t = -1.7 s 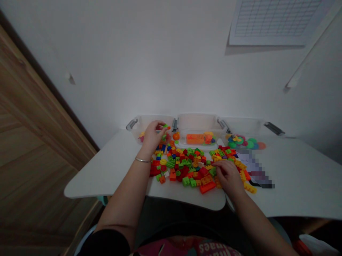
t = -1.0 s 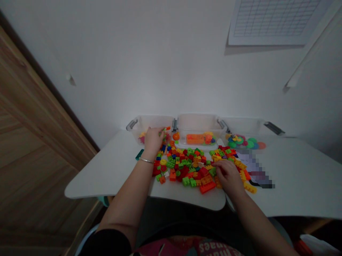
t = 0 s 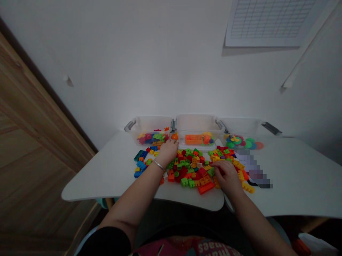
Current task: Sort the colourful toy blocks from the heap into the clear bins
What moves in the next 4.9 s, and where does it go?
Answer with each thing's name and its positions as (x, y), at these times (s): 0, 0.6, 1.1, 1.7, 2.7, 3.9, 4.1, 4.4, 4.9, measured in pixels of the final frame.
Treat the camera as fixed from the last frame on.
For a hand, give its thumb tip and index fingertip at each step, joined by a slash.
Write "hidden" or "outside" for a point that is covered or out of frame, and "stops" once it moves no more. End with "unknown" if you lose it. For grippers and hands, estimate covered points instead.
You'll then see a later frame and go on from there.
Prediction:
small green toy piece: hidden hidden hidden (174, 144) (155, 132) (156, 137) stops
round orange toy piece: (175, 137) (175, 137) (175, 137) (175, 137) (175, 137) (175, 137) (176, 137) (176, 139) (177, 143)
left hand: (175, 147)/(178, 144) (176, 146)/(177, 144) (178, 148)/(177, 146) (176, 145)/(177, 146) (154, 130)/(155, 128) (173, 143)/(173, 135) (173, 142)/(174, 135) (176, 140)/(172, 137) (178, 146)/(174, 143)

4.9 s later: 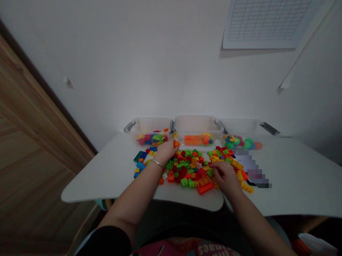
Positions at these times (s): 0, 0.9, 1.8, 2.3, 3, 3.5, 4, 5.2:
round orange toy piece: (176, 144) (192, 158) (248, 130) (246, 134) (244, 141) stops
left hand: (177, 147)/(174, 144) (194, 160)/(190, 157) (188, 175)/(188, 161) stops
right hand: (214, 168)/(210, 168) (198, 163)/(195, 156) (244, 131)/(250, 126) (244, 133)/(244, 133) (199, 169)/(196, 163) (201, 166)/(200, 162) (199, 164)/(199, 163) (203, 161)/(203, 163)

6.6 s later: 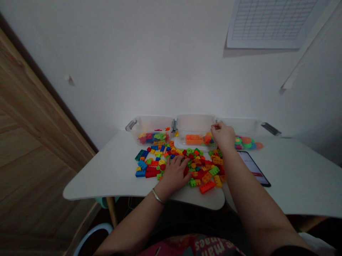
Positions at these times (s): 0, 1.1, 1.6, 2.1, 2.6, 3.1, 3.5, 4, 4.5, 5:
small white block: (213, 127) (198, 138) stops
small yellow block: hidden hidden hidden (202, 157) (218, 129) (211, 129) (204, 137) stops
right hand: (214, 127)/(213, 127) (200, 161)/(198, 158) (199, 160)/(197, 158) (202, 157)/(200, 158) (220, 129)/(220, 131) (211, 127)/(211, 129) (212, 128)/(212, 130) (202, 158)/(200, 158) (195, 164)/(194, 163) (194, 163)/(194, 163)

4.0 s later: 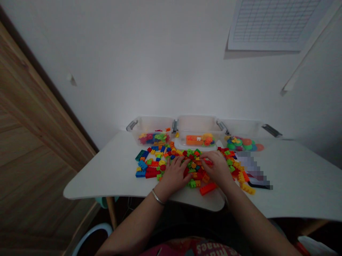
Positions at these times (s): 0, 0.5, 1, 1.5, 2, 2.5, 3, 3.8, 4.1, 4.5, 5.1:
flat yellow toy piece: hidden hidden (196, 162) (196, 162) (196, 168) (194, 163) (162, 133) (160, 135) (160, 137) stops
left hand: (192, 174)/(190, 160) (192, 174)/(190, 160) (192, 174)/(190, 160) (191, 175)/(190, 160) (196, 170)/(198, 165) (192, 162)/(192, 161) (160, 137)/(160, 134) (162, 135)/(163, 132) (162, 138)/(163, 131) (159, 160)/(156, 159) (163, 169)/(162, 165)
right hand: (202, 159)/(200, 159) (195, 165)/(194, 164) (194, 164)/(194, 164) (197, 161)/(198, 161) (200, 169)/(199, 170) (203, 170)/(201, 167) (208, 167)/(205, 165) stops

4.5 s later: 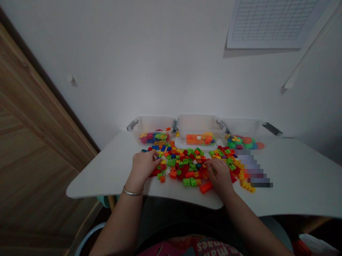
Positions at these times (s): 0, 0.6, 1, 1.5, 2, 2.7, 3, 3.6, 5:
small red toy piece: hidden (164, 164) (165, 164) (166, 144) (155, 128) (157, 133) (156, 134) (154, 136) (154, 136)
small white toy piece: (167, 171) (167, 171) (167, 171) (167, 171) (167, 171) (167, 171) (167, 171) hidden (154, 130)
left hand: (160, 159)/(157, 158) (164, 167)/(163, 164) (166, 166)/(164, 164) (167, 146)/(164, 145) (157, 129)/(154, 128) (159, 130)/(162, 131) (165, 141)/(167, 139) (177, 171)/(178, 171) (159, 131)/(158, 127)

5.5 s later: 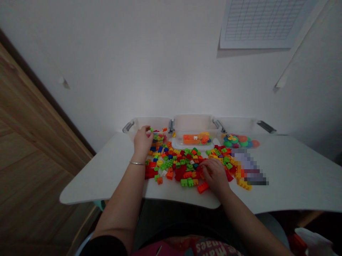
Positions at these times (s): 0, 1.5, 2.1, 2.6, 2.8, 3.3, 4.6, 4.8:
long red block: (182, 171) (182, 171) (180, 167) (183, 161) (191, 164) (194, 153) (184, 137) (184, 137)
left hand: (151, 133)/(151, 127) (183, 174)/(183, 166) (181, 168)/(180, 164) (180, 166)/(182, 160) (183, 168)/(185, 163) (182, 166)/(182, 157) (181, 170)/(181, 161) (180, 170)/(181, 162)
right hand: (204, 166)/(200, 167) (203, 166)/(200, 167) (203, 167)/(200, 168) (202, 164)/(199, 165) (202, 164)/(197, 161) (201, 155)/(198, 151) (201, 131)/(196, 128) (199, 144)/(195, 142)

